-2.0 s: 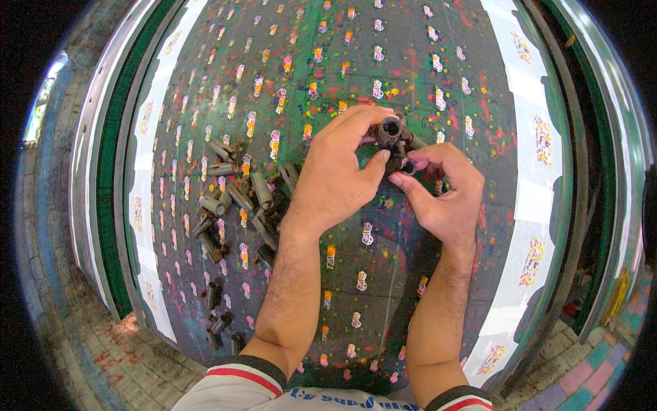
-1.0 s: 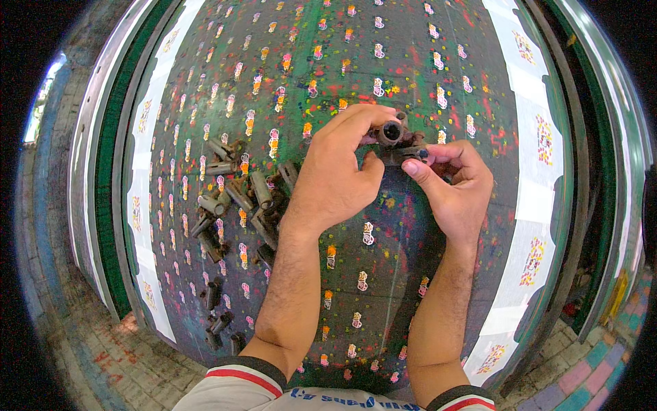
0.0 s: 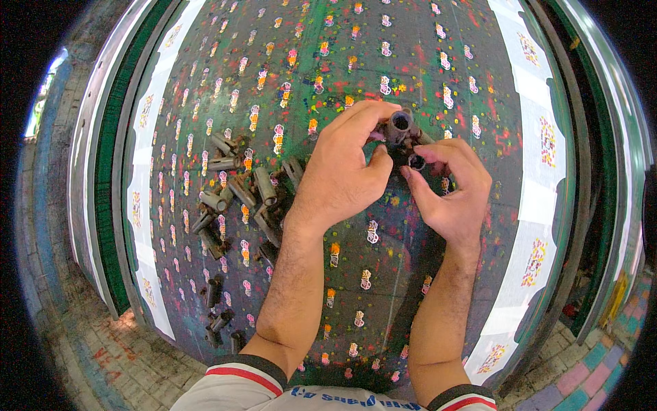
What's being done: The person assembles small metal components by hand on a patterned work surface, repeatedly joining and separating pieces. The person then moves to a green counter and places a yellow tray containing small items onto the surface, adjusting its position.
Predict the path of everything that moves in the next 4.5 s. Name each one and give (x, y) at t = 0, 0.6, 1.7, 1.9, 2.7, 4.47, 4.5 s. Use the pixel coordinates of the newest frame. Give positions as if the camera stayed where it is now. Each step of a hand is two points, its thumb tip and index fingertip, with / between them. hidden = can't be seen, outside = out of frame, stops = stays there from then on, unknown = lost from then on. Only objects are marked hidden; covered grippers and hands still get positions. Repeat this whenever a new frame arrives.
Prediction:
slotted metal tube clamp: (399, 124) (400, 127) (398, 125) (398, 115) (399, 130) (397, 137) (397, 135)
slotted metal tube clamp: (414, 160) (416, 158) (416, 156) (416, 156) (448, 151) (416, 145) (416, 144)
left hand: (373, 146)/(397, 111) (378, 145)/(396, 111) (383, 149)/(399, 105) (387, 148)/(395, 103) (391, 148)/(399, 121) (388, 156)/(400, 111) (390, 156)/(401, 112)
right hand: (409, 172)/(423, 151) (409, 174)/(429, 149) (409, 173)/(429, 152) (408, 169)/(429, 149) (428, 157)/(448, 149) (403, 162)/(427, 144) (402, 163)/(427, 144)

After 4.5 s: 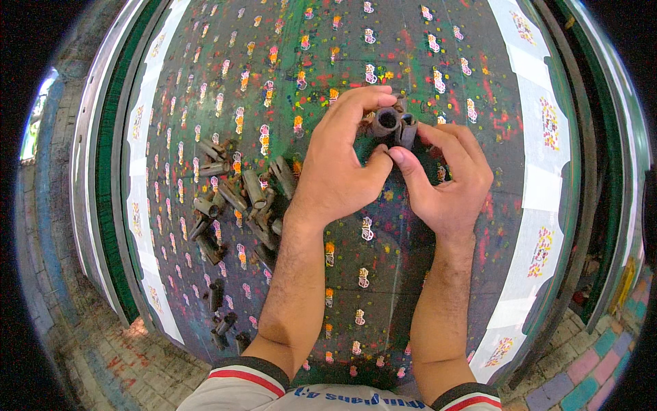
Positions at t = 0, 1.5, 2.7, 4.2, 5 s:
slotted metal tube clamp: (386, 122) (372, 134) (392, 110) (376, 111) (374, 112)
slotted metal tube clamp: (407, 130) (398, 133) (466, 177) (406, 101) (406, 101)
left hand: (380, 145)/(388, 97) (375, 149)/(395, 90) (384, 132)/(387, 97) (376, 134)/(379, 99) (371, 134)/(383, 90)
right hand: (394, 151)/(419, 129) (404, 154)/(420, 133) (474, 165)/(452, 137) (424, 138)/(419, 101) (419, 144)/(417, 110)

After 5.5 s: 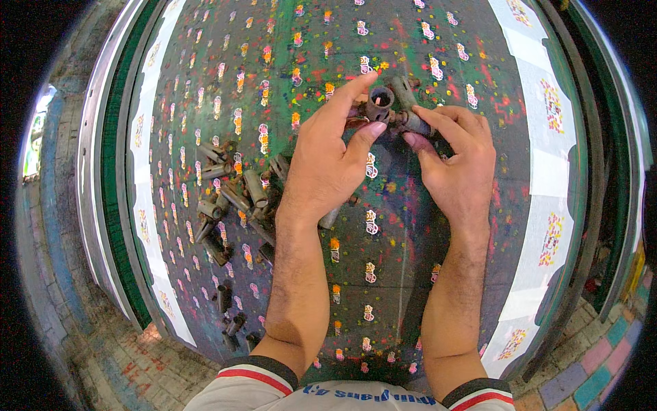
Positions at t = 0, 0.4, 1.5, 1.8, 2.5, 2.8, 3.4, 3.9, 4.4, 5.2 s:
slotted metal tube clamp: (332, 215) (332, 215) (332, 215) (332, 215) (332, 215) (332, 215) (332, 215) (339, 195) (307, 122) (343, 117)
left hand: (375, 127)/(371, 75) (375, 127)/(375, 88) (372, 125)/(375, 94) (374, 126)/(376, 95) (374, 125)/(378, 98) (386, 136)/(378, 74) (365, 137)/(342, 64) (342, 214)/(331, 179) (324, 137)/(311, 109) (335, 134)/(344, 104)
right hand: (414, 138)/(420, 109) (421, 136)/(418, 107) (420, 142)/(416, 114) (421, 144)/(420, 118) (418, 139)/(426, 118) (409, 144)/(424, 113) (411, 146)/(422, 111) (432, 142)/(437, 116) (428, 136)/(430, 117) (422, 138)/(425, 118)

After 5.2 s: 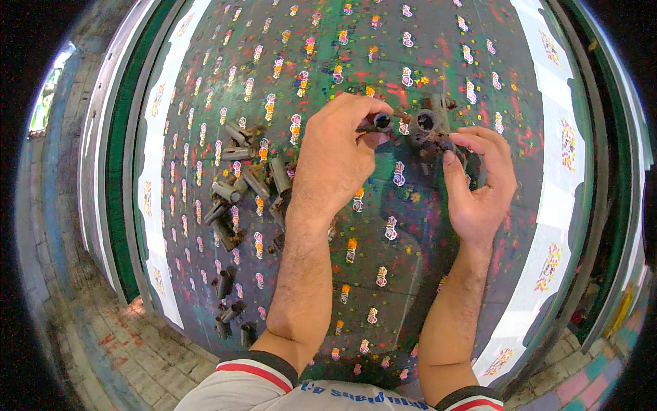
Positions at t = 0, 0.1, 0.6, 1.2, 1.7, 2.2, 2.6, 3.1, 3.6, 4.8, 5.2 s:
slotted metal tube clamp: (381, 122) (380, 123) (395, 124) (394, 127) (395, 127) (395, 128) (399, 128) (399, 129) (402, 126) (388, 133) (388, 133)
left hand: (367, 137)/(382, 109) (365, 140)/(381, 109) (378, 142)/(389, 91) (400, 172)/(382, 86) (380, 145)/(387, 94) (377, 140)/(390, 88) (359, 147)/(391, 87) (391, 145)/(394, 95) (393, 138)/(402, 99) (394, 151)/(393, 95) (389, 149)/(393, 94)

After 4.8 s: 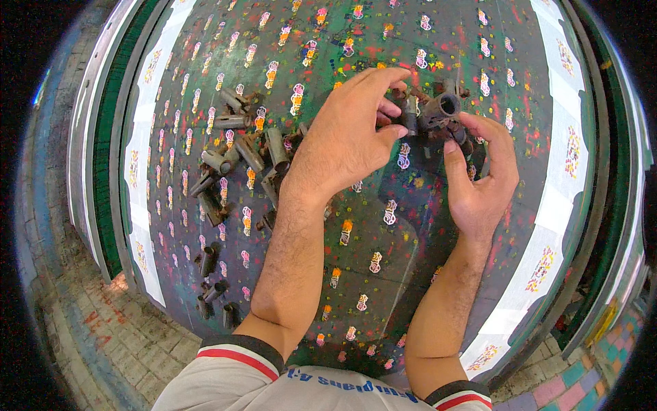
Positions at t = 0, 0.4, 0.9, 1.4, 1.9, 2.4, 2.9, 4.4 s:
slotted metal tube clamp: (410, 115) (410, 115) (410, 115) (410, 115) (410, 115) (410, 115) (378, 124) (363, 156)
slotted metal tube clamp: hidden hidden (315, 143) (354, 104) (381, 153) (396, 178) hidden (407, 172)
left hand: (400, 132)/(406, 75) (395, 130)/(406, 74) (277, 168)/(270, 103) (357, 138)/(347, 80) (361, 189)/(385, 119) (398, 126)/(382, 73) (374, 144)/(381, 101) (346, 162)/(365, 127)
right hand: (453, 144)/(462, 117) (453, 145)/(462, 118) (453, 144)/(464, 116) (451, 145)/(465, 115) (458, 144)/(474, 118) (457, 169)/(462, 161) (382, 190)/(390, 161) (413, 186)/(408, 158)

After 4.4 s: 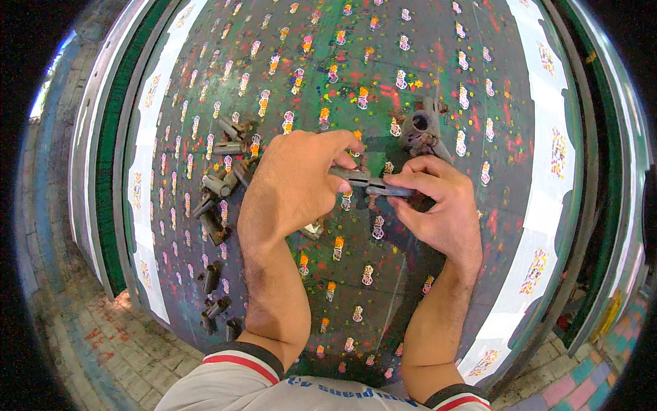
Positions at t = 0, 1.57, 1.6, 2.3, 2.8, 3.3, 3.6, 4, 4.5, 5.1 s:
slotted metal tube clamp: (440, 150) (462, 143) (460, 143) (459, 141) (459, 141) (465, 144) (461, 147) (471, 151) (482, 151) (477, 150)
slotted metal tube clamp: (350, 177) (379, 146) (381, 148) (413, 156) stops
slotted metal tube clamp: (391, 189) (423, 188) stops
slotted metal tube clamp: (419, 143) (419, 143) (419, 143) (419, 143) (400, 113) (385, 104) (382, 103) (425, 124) (437, 125) (436, 124)
left hand: (335, 183)/(351, 150) (371, 164)/(363, 129) (375, 166)/(365, 131) (403, 178)/(422, 129) (388, 138)/(385, 118) (368, 119)/(364, 85) (373, 124)/(364, 103) (390, 116)/(392, 97) (398, 118)/(402, 102) (396, 119)/(402, 104)
right hand: (399, 202)/(392, 176) (457, 163)/(468, 141) (454, 164)/(466, 139) (448, 168)/(447, 162) (447, 153)/(459, 131) (466, 165)/(485, 126) (453, 156)/(471, 129) (492, 149)/(492, 135) (506, 156)/(498, 141) (501, 151)/(490, 140)

